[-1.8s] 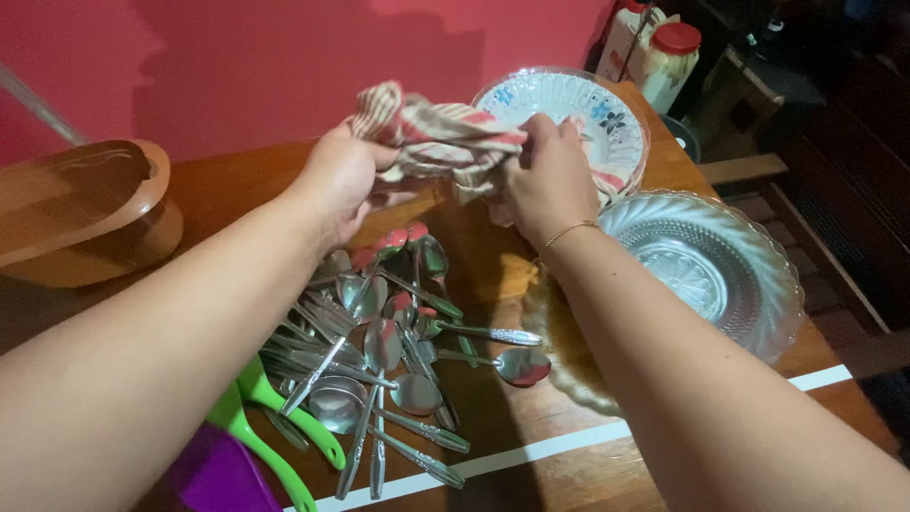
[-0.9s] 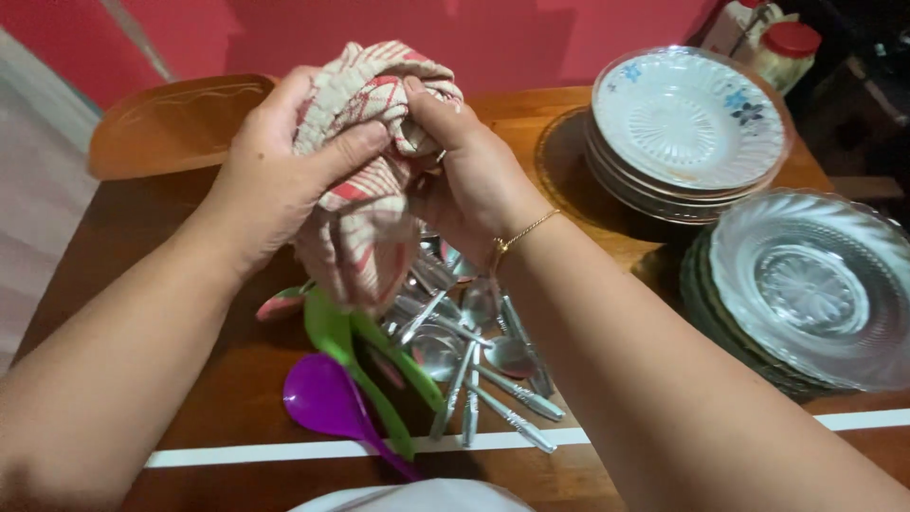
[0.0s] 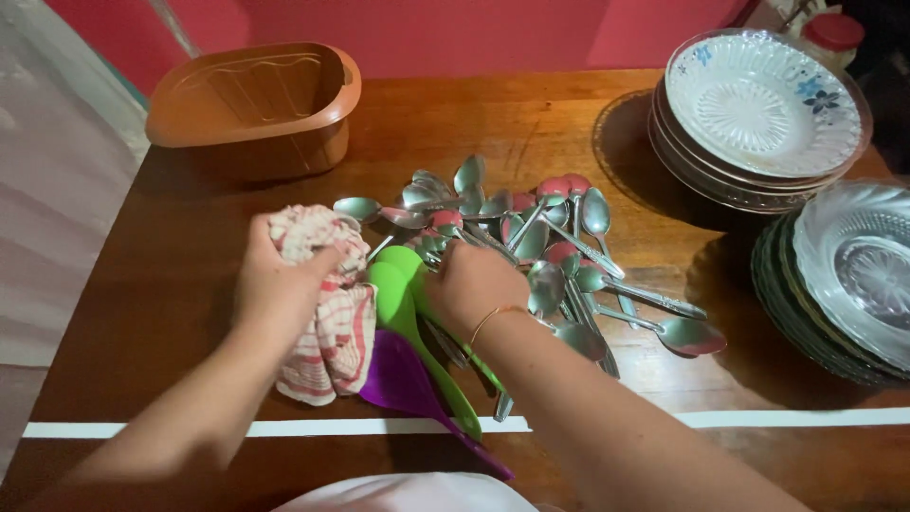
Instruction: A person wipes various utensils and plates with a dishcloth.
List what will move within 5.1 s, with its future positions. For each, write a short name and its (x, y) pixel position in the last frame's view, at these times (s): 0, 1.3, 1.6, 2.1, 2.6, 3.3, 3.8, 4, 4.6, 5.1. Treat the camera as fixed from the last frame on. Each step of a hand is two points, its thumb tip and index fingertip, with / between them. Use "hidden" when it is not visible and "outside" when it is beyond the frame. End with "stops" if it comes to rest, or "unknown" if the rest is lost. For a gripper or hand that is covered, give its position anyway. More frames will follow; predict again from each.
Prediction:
red-striped beige dishcloth: (327, 299) (352, 253) (410, 208) (401, 204) (382, 193) (436, 192) (446, 169) (382, 160) (427, 183) (468, 207)
green plastic ladle: (417, 341) (463, 204) (483, 231) (483, 233) (478, 228) (494, 184) (467, 201) (457, 194) (470, 201) (469, 185)
left hand: (333, 256)/(300, 230) (337, 195)/(304, 182) (444, 204)/(404, 147) (431, 185)/(394, 162) (389, 176)/(362, 118) (449, 201)/(440, 145) (450, 170)/(462, 129) (379, 142)/(389, 110) (418, 196)/(437, 143) (437, 242)/(487, 174)
right hand: (430, 283)/(452, 284) (471, 200)/(481, 178) (487, 169)/(459, 194) (491, 185)/(467, 222) (472, 178)/(461, 225) (499, 132)/(465, 188) (486, 238)/(482, 235) (466, 231)/(466, 212) (493, 229)/(479, 219) (491, 230)/(497, 222)

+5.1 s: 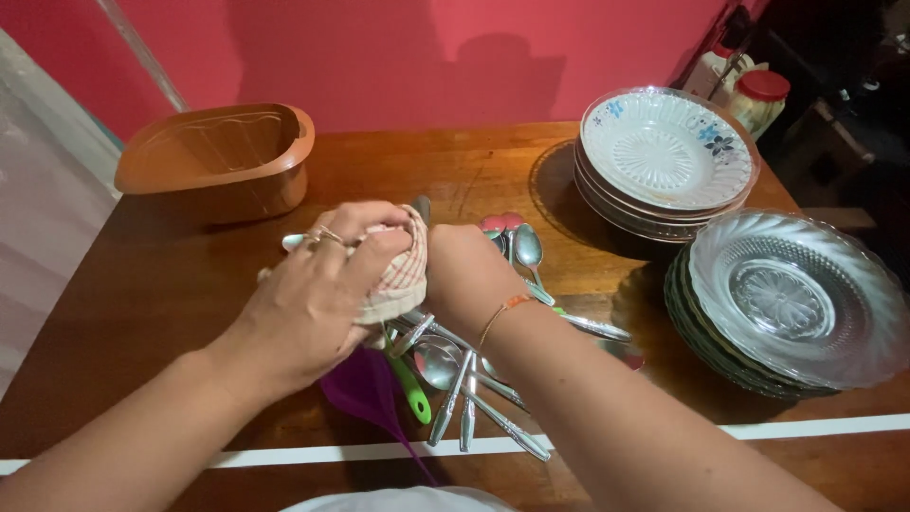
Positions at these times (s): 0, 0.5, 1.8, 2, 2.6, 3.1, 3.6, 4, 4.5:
red-striped beige dishcloth: (391, 270) (312, 205) (299, 272) (356, 271) (340, 234) (323, 186) (372, 228) (378, 239) (335, 215)
green plastic ladle: (384, 253) (376, 238) (364, 258) (414, 221) (398, 220) (389, 216) (410, 217) (417, 225) (403, 245)
left hand: (367, 301)/(403, 242) (319, 234)/(293, 149) (269, 154)/(322, 167) (335, 213)/(346, 200) (353, 232)/(342, 197) (319, 214)/(319, 177) (387, 274)/(373, 267) (390, 279)/(374, 285) (339, 247)/(334, 223)
right hand: (422, 287)/(430, 279) (392, 265)/(401, 270) (353, 252)/(353, 290) (403, 214)/(397, 246) (389, 250)/(373, 270) (396, 251)/(382, 279) (418, 261)/(402, 283) (421, 269)/(408, 284) (414, 276)/(401, 296)

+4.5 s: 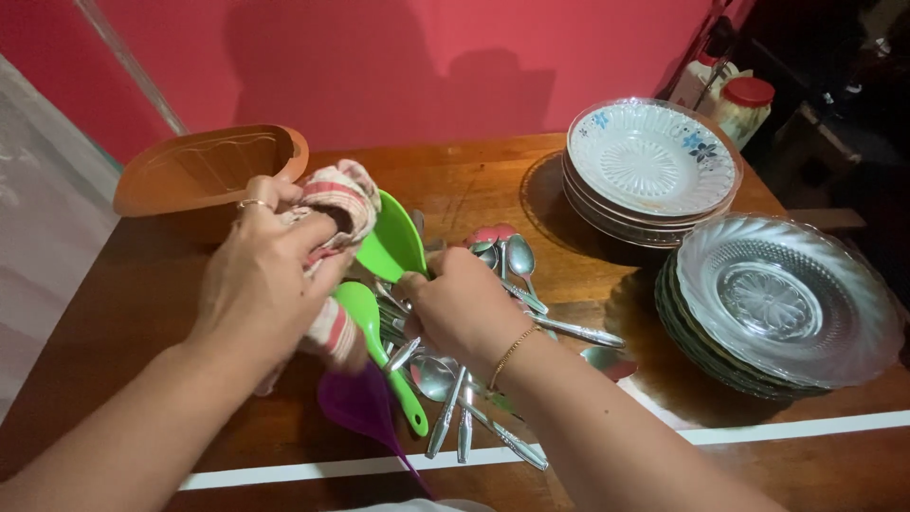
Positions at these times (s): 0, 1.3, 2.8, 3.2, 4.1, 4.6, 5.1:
red-striped beige dishcloth: (334, 228) (399, 248) (356, 297) (336, 227) (333, 213) (362, 323) (321, 231)
green plastic ladle: (401, 256) (405, 291) (397, 276) (383, 292) (395, 314) (402, 267) (396, 260)
left hand: (339, 259)/(333, 236) (382, 279)/(380, 250) (346, 192)/(371, 192) (329, 163)/(350, 162) (363, 177)/(359, 154) (315, 212)/(334, 220) (342, 225)/(325, 172)
right hand: (412, 286)/(399, 305) (425, 304)/(430, 308) (390, 259)/(403, 300) (372, 272)/(392, 312) (380, 304)/(407, 318) (408, 270)/(399, 315) (407, 282)/(393, 307)

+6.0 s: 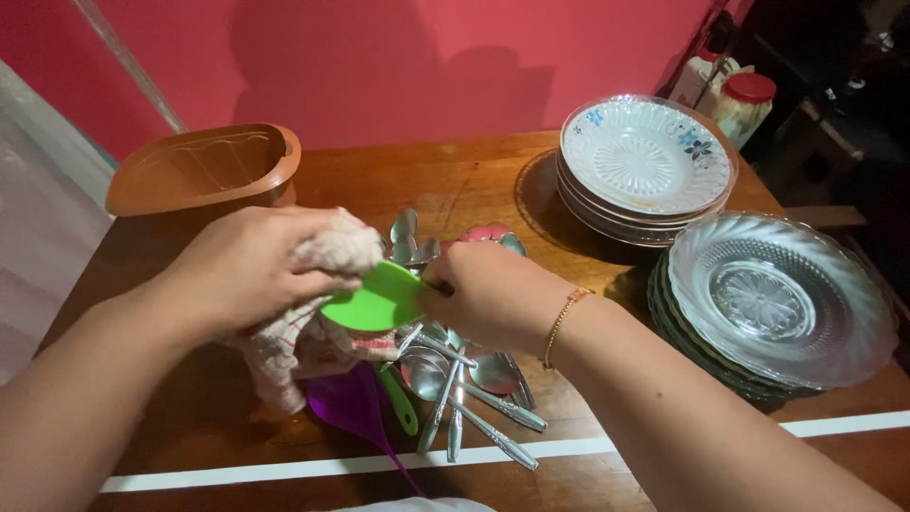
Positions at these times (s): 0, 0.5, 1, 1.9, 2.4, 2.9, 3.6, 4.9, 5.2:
red-striped beige dishcloth: (313, 299) (343, 299) (346, 272) (319, 308) (379, 263) (362, 257) (308, 195) (342, 323) (341, 285)
green plastic ladle: (391, 296) (386, 216) (395, 216) (380, 306) (414, 199) (408, 264) (380, 285) (378, 372) (401, 243)
left hand: (349, 292)/(359, 249) (326, 202)/(334, 197) (356, 217)/(355, 203) (355, 277)/(374, 248) (374, 240)/(384, 227) (351, 212)/(354, 166) (253, 113)/(304, 106) (367, 352)/(397, 311) (344, 219)/(344, 187)
right hand: (432, 304)/(453, 327) (410, 237)/(411, 256) (413, 242)/(409, 268) (415, 307)/(432, 328) (417, 223)/(412, 269) (386, 237)/(354, 274) (357, 257)/(368, 294) (412, 356)/(430, 348) (399, 265)/(437, 311)

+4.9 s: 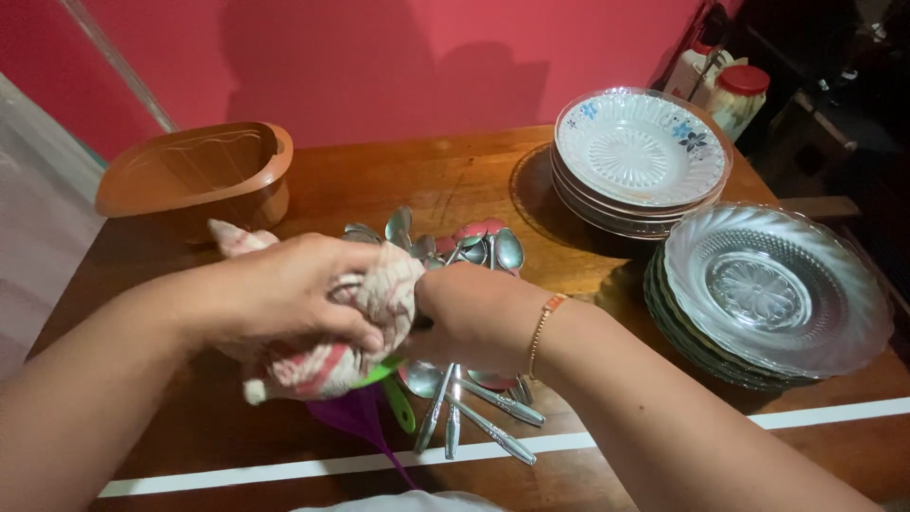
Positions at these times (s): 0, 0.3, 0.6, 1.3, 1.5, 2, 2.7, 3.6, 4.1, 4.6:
red-striped beige dishcloth: (341, 320) (340, 282) (342, 264) (393, 326) (407, 333) (407, 343) (402, 328) (349, 296) (325, 270) (341, 276)
green plastic ladle: (378, 370) (400, 240) (399, 272) (406, 219) (420, 161) (448, 190) (518, 198) (383, 268) (380, 249) (407, 281)
left hand: (367, 350)/(397, 309) (342, 216)/(343, 183) (355, 245)/(358, 221) (368, 263)/(396, 237) (402, 262)/(434, 271) (424, 311)/(423, 316) (400, 251)/(422, 272) (315, 223)/(320, 205) (318, 226)/(321, 200) (318, 277)/(367, 245)
right hand: (412, 354)/(430, 345) (399, 262)/(437, 308) (409, 278)/(439, 302) (419, 202)/(419, 182) (429, 159)/(433, 137) (467, 185)/(478, 168) (531, 168)/(537, 162) (386, 285)/(355, 265) (396, 277)/(374, 266) (433, 286)/(415, 296)

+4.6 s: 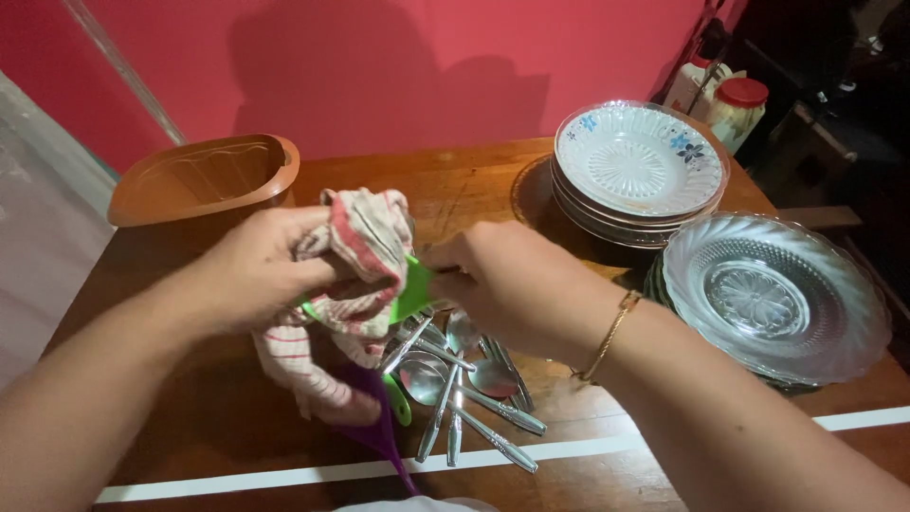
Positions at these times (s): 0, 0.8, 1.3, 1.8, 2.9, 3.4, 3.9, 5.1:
red-striped beige dishcloth: (348, 284) (350, 340) (367, 253) (376, 278) (352, 242) (430, 339) (406, 333) (236, 338)
green plastic ladle: (412, 289) (308, 364) (368, 182) (355, 178) (382, 207) (427, 144) (418, 164) (175, 188)
left hand: (326, 285)/(373, 254) (352, 330)/(369, 330) (369, 227)/(392, 219) (361, 237)/(388, 236) (299, 211)/(322, 206) (419, 245)/(448, 250) (410, 285)/(419, 299) (179, 215)/(203, 226)
right hand: (438, 294)/(420, 304) (424, 318)/(421, 332) (418, 248)/(416, 231) (413, 261)/(414, 237) (416, 240)/(415, 234) (439, 165)/(429, 166) (415, 205)/(429, 204) (193, 200)/(181, 227)

